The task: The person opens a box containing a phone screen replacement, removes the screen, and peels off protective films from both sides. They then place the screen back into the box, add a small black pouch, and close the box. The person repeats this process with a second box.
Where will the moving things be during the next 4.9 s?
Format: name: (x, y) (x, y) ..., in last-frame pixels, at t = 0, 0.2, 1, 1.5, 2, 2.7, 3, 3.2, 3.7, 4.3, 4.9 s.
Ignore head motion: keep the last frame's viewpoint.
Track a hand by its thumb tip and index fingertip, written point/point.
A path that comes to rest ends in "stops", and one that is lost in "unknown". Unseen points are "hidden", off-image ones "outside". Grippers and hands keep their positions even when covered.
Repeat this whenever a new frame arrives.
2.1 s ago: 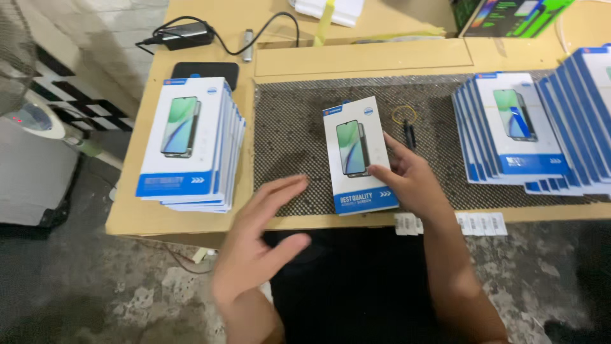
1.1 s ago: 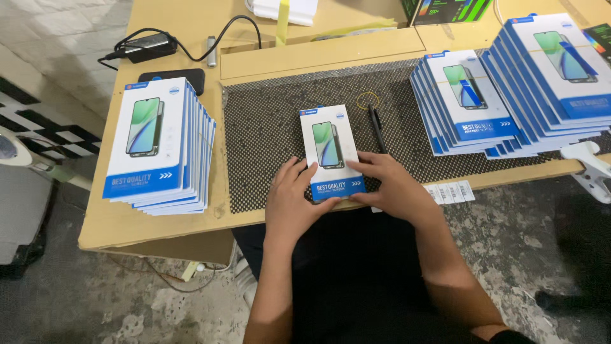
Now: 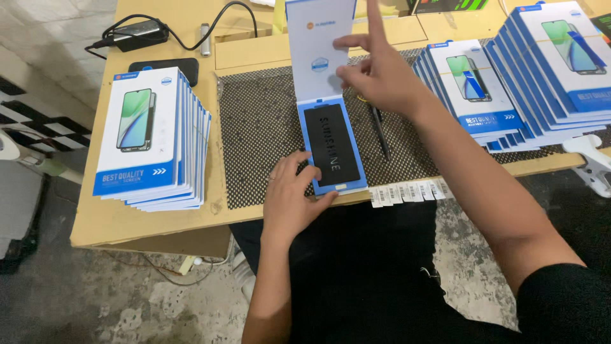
black Sunshine cover sheet: (331, 144) (331, 144) (331, 144) (331, 144) (324, 145) (377, 120) (388, 129) (387, 139) (384, 131) (384, 138) (384, 138)
small white card: hidden hidden hidden hidden hidden (329, 170) (329, 170) (329, 170) (329, 170) (332, 163) (388, 136)
left hand: (334, 192)/(316, 181) (333, 193)/(316, 182) (326, 196)/(319, 177) (326, 195)/(321, 178) (325, 195)/(321, 177) (327, 191)/(319, 163) (327, 192)/(320, 166) (326, 195)/(321, 171) (325, 193)/(321, 171) (327, 195)/(318, 158) (327, 192)/(316, 153)
right hand: (340, 72)/outside (329, 112)/(328, 62) (388, 122)/(387, 101) (381, 118)/(386, 113) (332, 113)/(324, 104) (386, 79)/(368, 77) (397, 92)/(382, 89) (385, 123)/(386, 103) (371, 159)/(366, 140) (339, 162)/(340, 151) (397, 130)/(396, 119)

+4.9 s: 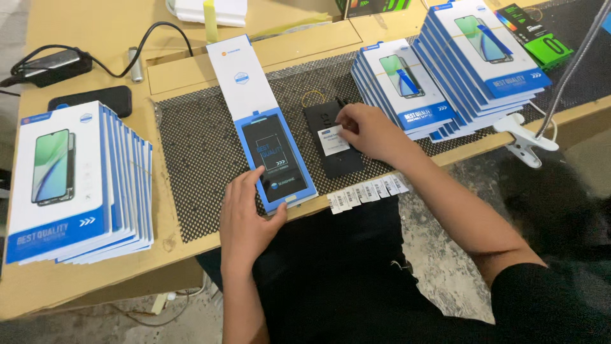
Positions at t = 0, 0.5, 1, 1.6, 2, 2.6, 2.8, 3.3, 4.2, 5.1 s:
small white card: (333, 140) (328, 144) (320, 149) stops
replacement phone screen with protective film: (274, 157) (274, 157) (284, 153) (284, 153) (275, 149) (281, 148) (290, 134) (333, 105) (285, 159) (259, 150)
left hand: (282, 206)/(263, 167) (294, 199)/(262, 165) (299, 199)/(265, 157) (292, 206)/(259, 158) (291, 202)/(253, 157) (292, 202)/(264, 164) (296, 206)/(272, 171) (296, 201)/(274, 163) (299, 215)/(295, 197) (285, 201)/(273, 183)
right hand: (342, 133)/(340, 122) (335, 154)/(332, 137) (286, 121)/(284, 117) (277, 113)/(284, 113) (271, 98)/(285, 100) (284, 104)/(280, 101) (304, 91)/(301, 89) (379, 71)/(378, 62) (294, 105)/(295, 103) (330, 273)/(332, 271)

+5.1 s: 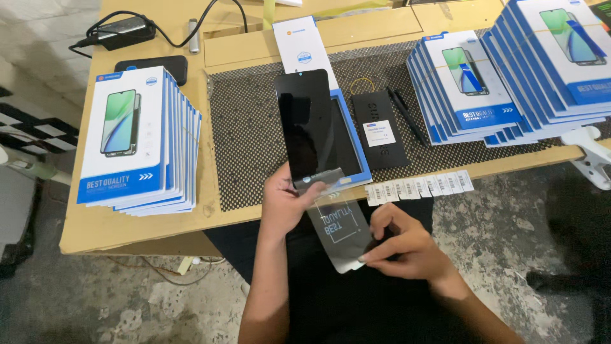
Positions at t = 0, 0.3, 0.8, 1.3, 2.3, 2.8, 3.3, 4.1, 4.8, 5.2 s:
replacement phone screen with protective film: (309, 129) (310, 132) (339, 156) (328, 144) (320, 144) (321, 145) (321, 147) (330, 156) (331, 167) (328, 173)
left hand: (326, 184)/(317, 165) (322, 185)/(312, 159) (314, 211)/(320, 188) (297, 189)/(280, 146) (278, 178)/(260, 145) (279, 176)/(261, 143) (280, 180)/(264, 147) (282, 183)/(273, 151) (285, 189)/(279, 148) (282, 186)/(284, 159)
right hand: (363, 263)/(366, 261) (416, 242)/(417, 239) (410, 172)/(411, 171) (398, 170)/(396, 170) (384, 182)/(383, 184) (381, 188)/(381, 189) (385, 182)/(382, 185) (396, 168)/(400, 149) (389, 165)/(388, 161) (382, 162)/(381, 160)

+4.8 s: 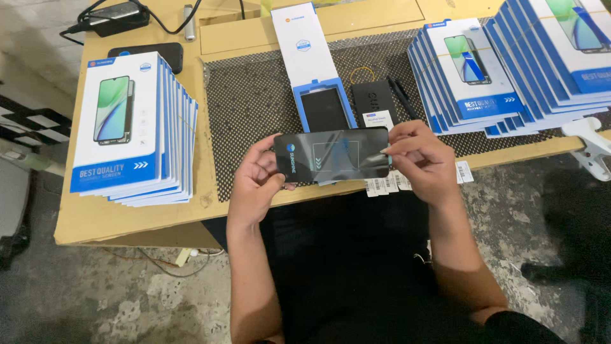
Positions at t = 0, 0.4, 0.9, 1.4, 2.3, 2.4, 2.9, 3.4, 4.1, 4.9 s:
replacement phone screen with protective film: (332, 156) (329, 163) (330, 165) (331, 167) (331, 171) (333, 173) (338, 182) (324, 148) (319, 144) (298, 115)
left hand: (285, 178)/(279, 137) (282, 175)/(284, 148) (279, 167)/(281, 152) (277, 165)/(280, 156) (279, 166)/(283, 158) (282, 168)/(286, 160) (282, 168)/(287, 160) (274, 162)/(277, 152) (270, 163)/(271, 150) (308, 169)/(291, 138)
right hand: (391, 155)/(390, 150) (385, 151)/(383, 149) (385, 141)/(384, 142) (386, 137)/(385, 137) (387, 136)/(388, 136) (389, 133)/(391, 135) (395, 177)/(397, 179) (361, 201)/(353, 147) (374, 164)/(373, 124) (311, 162)/(310, 138)

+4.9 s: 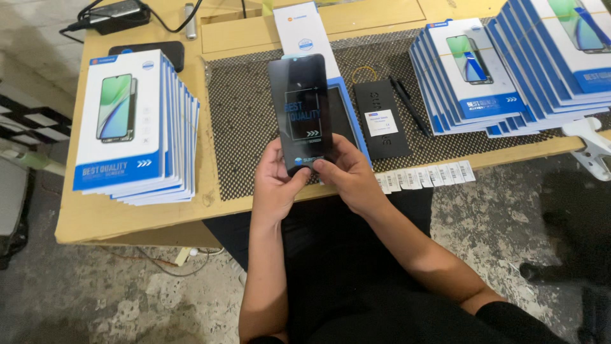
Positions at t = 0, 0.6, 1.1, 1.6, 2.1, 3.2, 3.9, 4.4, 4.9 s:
replacement phone screen with protective film: (302, 115) (309, 118) (312, 122) (321, 123) (313, 124) (312, 134) (300, 126) (292, 122) (289, 122)
left hand: (312, 169)/(294, 138) (306, 166)/(299, 140) (306, 160)/(306, 145) (315, 158)/(310, 138) (300, 160)/(313, 149) (318, 174)/(318, 155) (317, 168)/(317, 151) (314, 163)/(315, 155) (313, 162)/(314, 155)
right hand: (315, 162)/(313, 138) (321, 156)/(315, 151) (322, 158)/(317, 154) (324, 173)/(318, 155) (310, 181)/(314, 147) (319, 148)/(327, 142) (312, 146)/(313, 150) (303, 158)/(310, 159) (306, 166)/(313, 166)

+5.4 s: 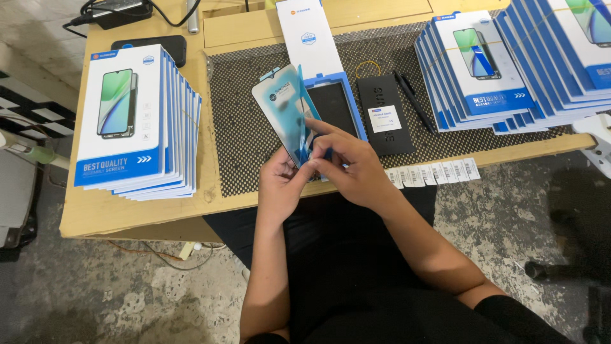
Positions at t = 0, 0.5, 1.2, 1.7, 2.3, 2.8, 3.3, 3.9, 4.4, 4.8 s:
replacement phone screen with protective film: (289, 115) (290, 114) (289, 118) (296, 116) (327, 126) (326, 128) (329, 128) (314, 105) (284, 70) (287, 74)
left hand: (316, 161)/(313, 149) (314, 161)/(312, 147) (292, 158)/(296, 136) (315, 178)/(297, 131) (326, 181)/(325, 140) (328, 175)/(329, 137) (332, 173)/(334, 138) (314, 150)/(314, 116) (289, 114)/(286, 84) (292, 114)/(289, 85)
right hand: (311, 161)/(315, 160) (314, 169)/(318, 168) (333, 195)/(342, 194) (344, 224)/(342, 216) (352, 204)/(342, 187) (364, 186)/(348, 196) (339, 205)/(338, 192) (341, 201)/(346, 200) (339, 206)/(347, 164) (341, 227)/(344, 221)

